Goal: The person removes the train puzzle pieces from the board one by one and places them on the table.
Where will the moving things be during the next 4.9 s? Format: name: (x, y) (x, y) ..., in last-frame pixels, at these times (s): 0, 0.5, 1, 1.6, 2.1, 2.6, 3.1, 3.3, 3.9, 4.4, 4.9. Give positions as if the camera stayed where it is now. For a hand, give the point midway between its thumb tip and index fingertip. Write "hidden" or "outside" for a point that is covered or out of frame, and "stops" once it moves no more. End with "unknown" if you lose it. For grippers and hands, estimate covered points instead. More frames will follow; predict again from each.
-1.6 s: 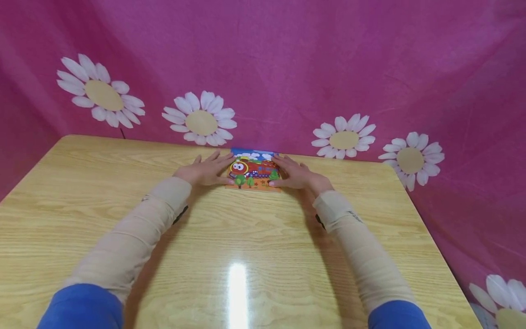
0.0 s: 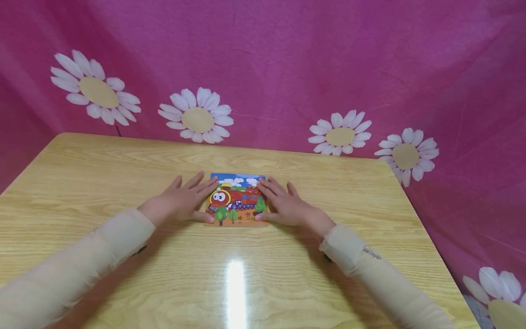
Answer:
train puzzle board: (238, 199) (232, 215) (228, 234) (223, 251) stops
puzzle piece with cloud and red train roof: (255, 186) (250, 199) (247, 217) (244, 231) (244, 233) (244, 233) (244, 233) (245, 232) (243, 230) (274, 221) (319, 226)
puzzle piece with cloud and green hill: (238, 184) (233, 197) (229, 214) (225, 228) stops
puzzle piece with sky and train chimney: (222, 185) (216, 198) (211, 216) (206, 230) stops
puzzle piece with red carriage and blue windows: (253, 199) (249, 215) (245, 234) (241, 249) stops
puzzle piece with red train body and purple wheels: (238, 199) (232, 215) (228, 234) (223, 250) stops
puzzle piece with train face: (219, 198) (214, 214) (208, 233) (201, 250) stops

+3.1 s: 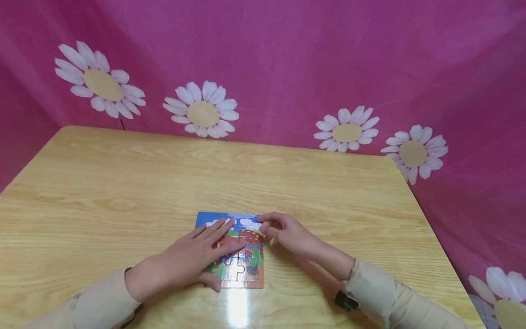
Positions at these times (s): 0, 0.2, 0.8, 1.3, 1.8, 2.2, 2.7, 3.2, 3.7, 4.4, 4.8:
puzzle piece with cloud and red train roof: (250, 228) (250, 228) (248, 226) (280, 218) (324, 223) (349, 225) (356, 227) stops
right hand: (263, 221) (264, 220) (256, 218) (288, 210) (329, 217) (353, 220) (358, 222) (334, 213) (267, 213) (244, 215) (238, 219)

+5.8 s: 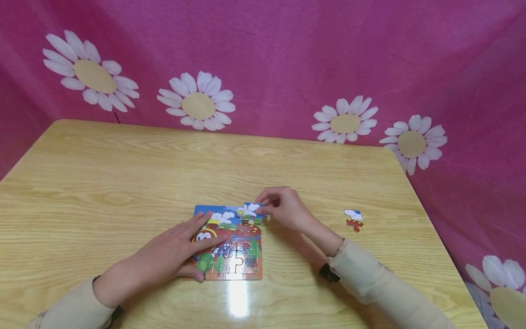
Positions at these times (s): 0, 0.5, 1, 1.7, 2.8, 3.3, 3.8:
puzzle piece with cloud and green hill: (252, 212) (283, 209) (305, 209) (329, 213) stops
right hand: (260, 206) (288, 204) (310, 205) (331, 208) (271, 207) (227, 214) (223, 214)

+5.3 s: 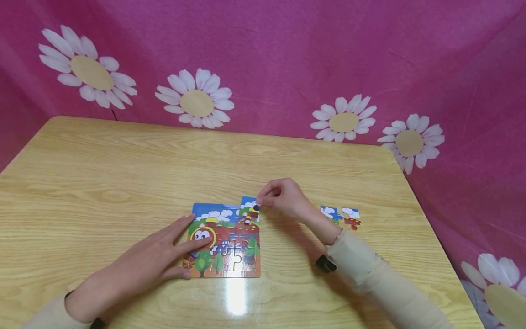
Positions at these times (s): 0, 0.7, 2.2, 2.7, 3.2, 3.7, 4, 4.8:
puzzle piece with sky and train chimney: (250, 209) (292, 209) hidden (307, 212) stops
puzzle piece with red carriage and blue windows: (243, 239) (243, 239) (243, 239) (243, 239) (242, 236) (246, 234) (264, 233) (312, 235)
left hand: (210, 252) (210, 253) (230, 259) (240, 262) stops
right hand: (261, 199) (302, 200) (277, 217) (256, 227) (255, 230) (259, 227) (276, 225) (319, 226)

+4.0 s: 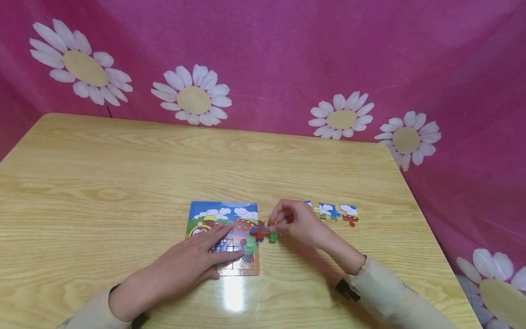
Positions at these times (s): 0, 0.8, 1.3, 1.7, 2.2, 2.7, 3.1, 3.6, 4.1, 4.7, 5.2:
puzzle piece with red carriage and blue windows: (263, 231) (310, 233) (332, 238) (351, 238) stops
puzzle piece with red train body and purple wheels: (222, 236) (222, 236) (222, 236) (222, 236) (222, 236) (222, 236) (222, 236) (222, 236) (221, 235) (227, 231) (249, 228)
left hand: (237, 259) (236, 258) (237, 259) (236, 258) (236, 258) (237, 259) (226, 260) (219, 259) stops
right hand: (274, 223) (317, 224) (338, 230) (355, 230) (357, 228) (338, 223) (285, 218) (239, 220) (234, 220) (238, 216) (259, 213)

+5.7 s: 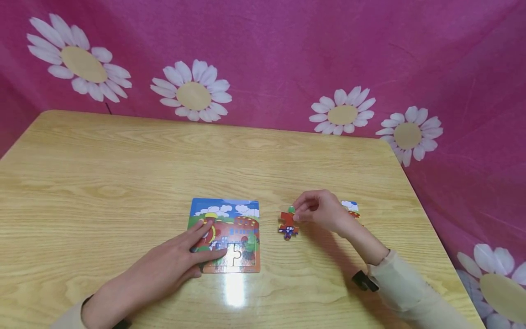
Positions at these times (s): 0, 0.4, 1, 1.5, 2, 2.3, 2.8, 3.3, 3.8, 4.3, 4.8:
puzzle piece with red train body and purple wheels: (288, 224) (316, 226) (332, 231) stops
puzzle piece with train face: (202, 232) (202, 232) (202, 232) (202, 232) (202, 232) (202, 232) (202, 232) (201, 233) (207, 231) (254, 220) (289, 219)
left hand: (219, 256) (219, 256) (219, 255) (221, 255) (215, 256) (208, 259) stops
right hand: (296, 212) (322, 214) (335, 217) (318, 218) (269, 214) (238, 215) (217, 219) (212, 224) (219, 221) (264, 211) (298, 210)

